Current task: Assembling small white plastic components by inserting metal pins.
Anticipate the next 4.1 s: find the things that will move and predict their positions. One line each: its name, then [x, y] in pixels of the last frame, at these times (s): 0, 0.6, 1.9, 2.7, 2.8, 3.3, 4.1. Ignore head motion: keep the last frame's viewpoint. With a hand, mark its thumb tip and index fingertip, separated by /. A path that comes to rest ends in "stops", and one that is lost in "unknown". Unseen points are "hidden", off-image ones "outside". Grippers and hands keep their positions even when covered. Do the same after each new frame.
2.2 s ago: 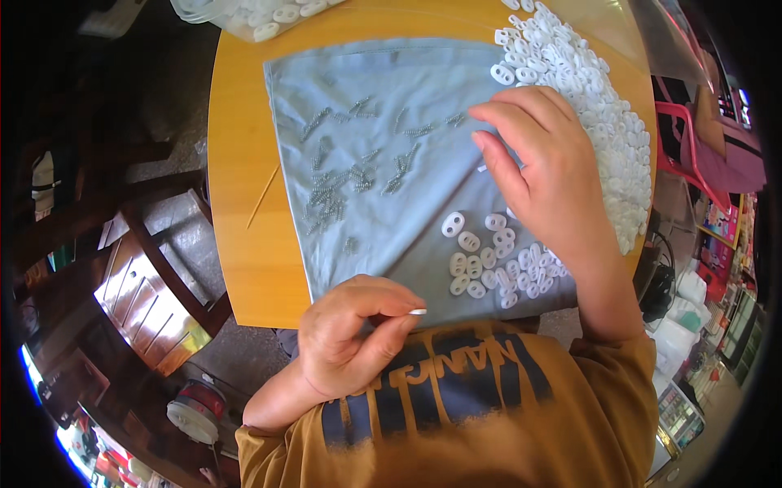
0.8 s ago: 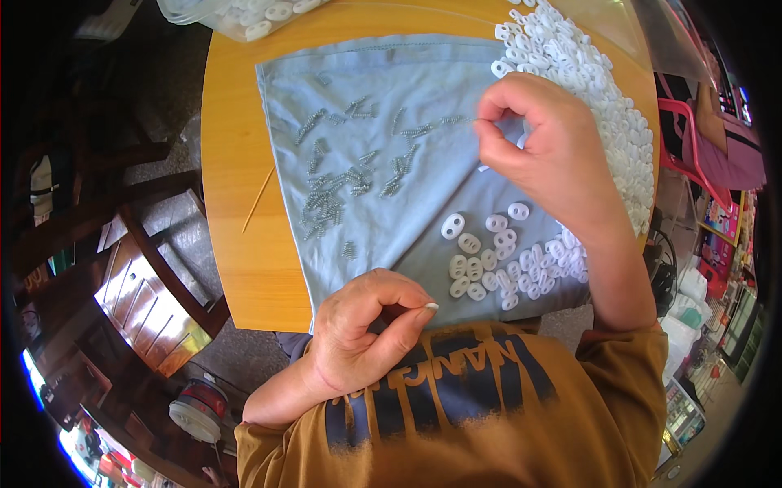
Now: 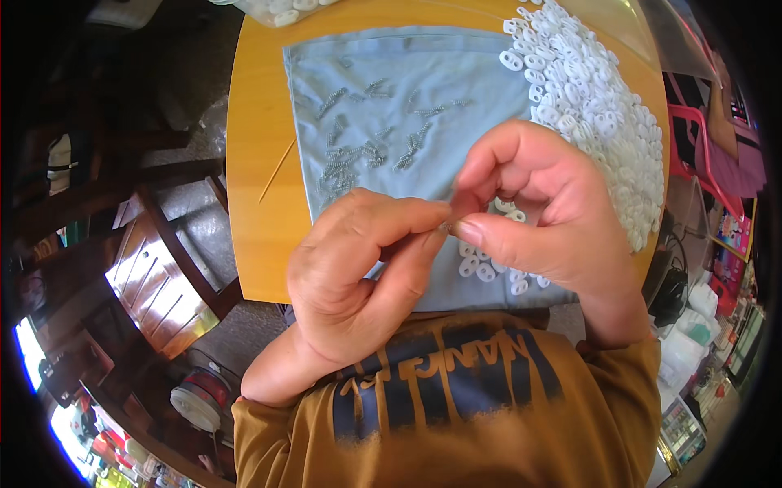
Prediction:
white plastic cord-lock insert: [442, 226] [425, 271] [432, 239] [423, 248] [420, 249] [423, 251] [434, 265]
small metal spring: [450, 224] [435, 287] [450, 245] [441, 254] [439, 255] [438, 261] [443, 269]
left hand: [427, 234]/[433, 209] [414, 273]/[415, 270] [430, 251]/[426, 231] [420, 265]/[421, 230] [418, 265]/[419, 231] [420, 266]/[422, 236] [419, 274]/[432, 247]
right hand: [470, 229]/[469, 183] [448, 293]/[457, 260] [468, 249]/[481, 215] [457, 251]/[470, 239] [456, 251]/[470, 242] [457, 258]/[466, 253] [459, 269]/[469, 258]

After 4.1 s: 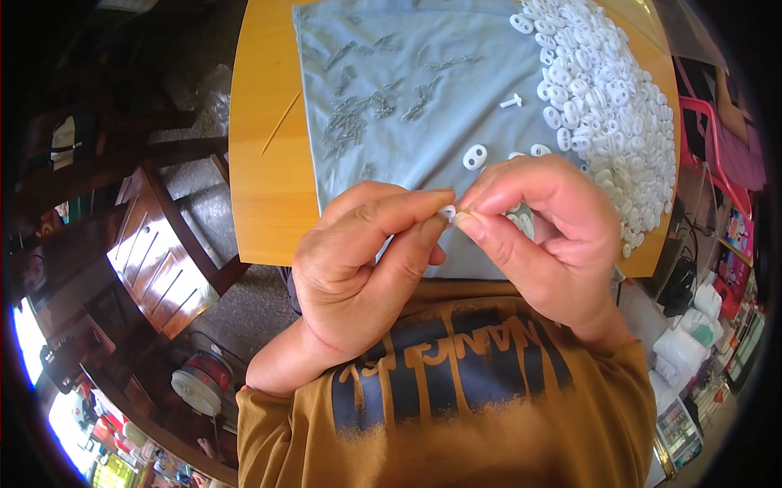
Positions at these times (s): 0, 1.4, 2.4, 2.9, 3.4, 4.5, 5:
white plastic cord-lock insert: [447, 215] [436, 215] [384, 252] [392, 249] [409, 241] [397, 181] [402, 181]
small metal spring: [457, 215] [456, 215] [401, 253] [410, 250] [429, 245] [416, 178] [416, 177]
white oval two-hole cord-lock shell: [518, 156] [518, 156] [518, 156] [526, 155] [451, 203] [425, 131] [416, 133]
left hand: [430, 226]/[445, 194] [424, 227]/[433, 197] [371, 259]/[377, 235] [378, 259]/[386, 230] [389, 246]/[404, 218] [377, 189]/[381, 169] [388, 190]/[390, 172]
right hand: [474, 219]/[485, 203] [461, 221]/[461, 215] [534, 165]/[544, 156] [526, 155]/[534, 152] [468, 202]/[447, 182] [460, 167]/[435, 134] [452, 180]/[439, 137]

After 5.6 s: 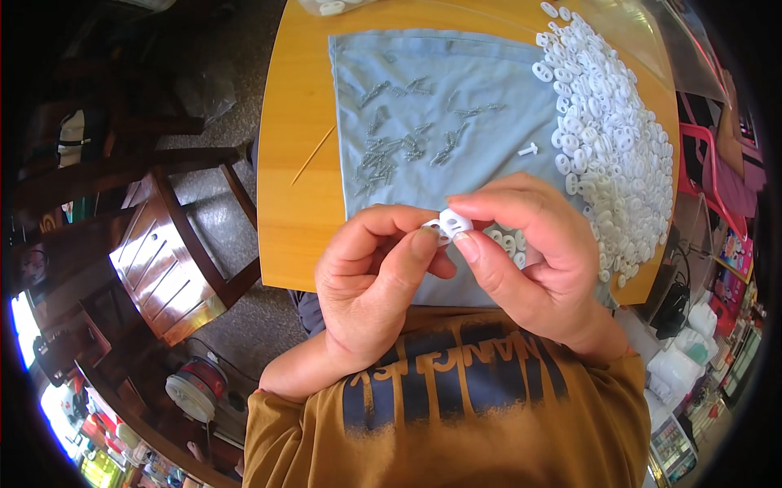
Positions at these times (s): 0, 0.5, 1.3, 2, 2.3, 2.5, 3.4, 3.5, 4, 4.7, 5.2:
white plastic cord-lock insert: [435, 232] [447, 244] [474, 280] [469, 275] [473, 246] [404, 21] hidden hidden hidden hidden hidden
white oval two-hole cord-lock shell: [455, 223] [454, 226] [478, 265] [471, 267] [474, 241] [396, 21] hidden hidden hidden hidden hidden
small bunch of white oval plastic pieces: [507, 244] [507, 244] [507, 244] [507, 244] [507, 244] [507, 244] [507, 244] [507, 244] [507, 244] [507, 244] [530, 238]
left hand: [422, 243]/[427, 223] [430, 264]/[427, 194] [458, 295]/[455, 247] [458, 295]/[455, 259] [447, 261]/[457, 222] [350, 35]/outside [495, 193]/[503, 166] [499, 204]/[509, 176] [528, 257]/[529, 235] [594, 317]/[617, 283] [535, 261]/[575, 224]
right hand: [471, 235]/[460, 203] [459, 254]/[447, 196] [476, 296]/[459, 231] [470, 295]/[454, 236] [488, 275]/[492, 212] [561, 332]/[576, 275] [674, 458]/[670, 472] [672, 459]/[669, 472] [690, 452]/[675, 460] [702, 445]/[688, 442] unknown

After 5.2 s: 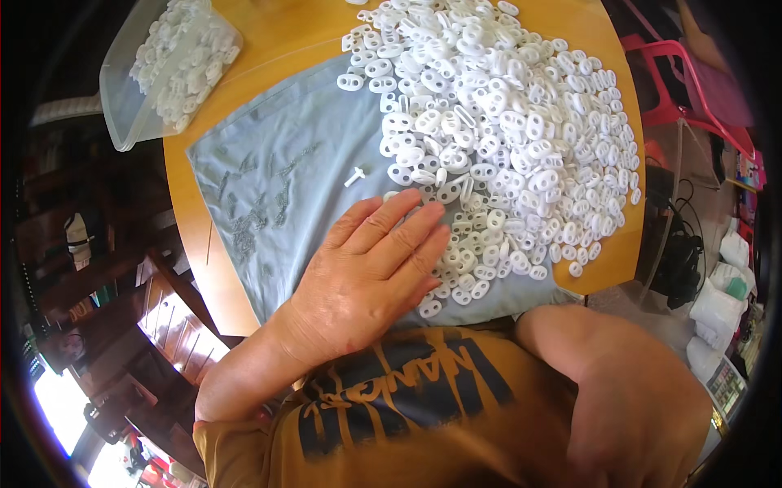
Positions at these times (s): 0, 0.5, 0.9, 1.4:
small bunch of white oval plastic pieces: [434, 250] [418, 241] [407, 235] [400, 230]

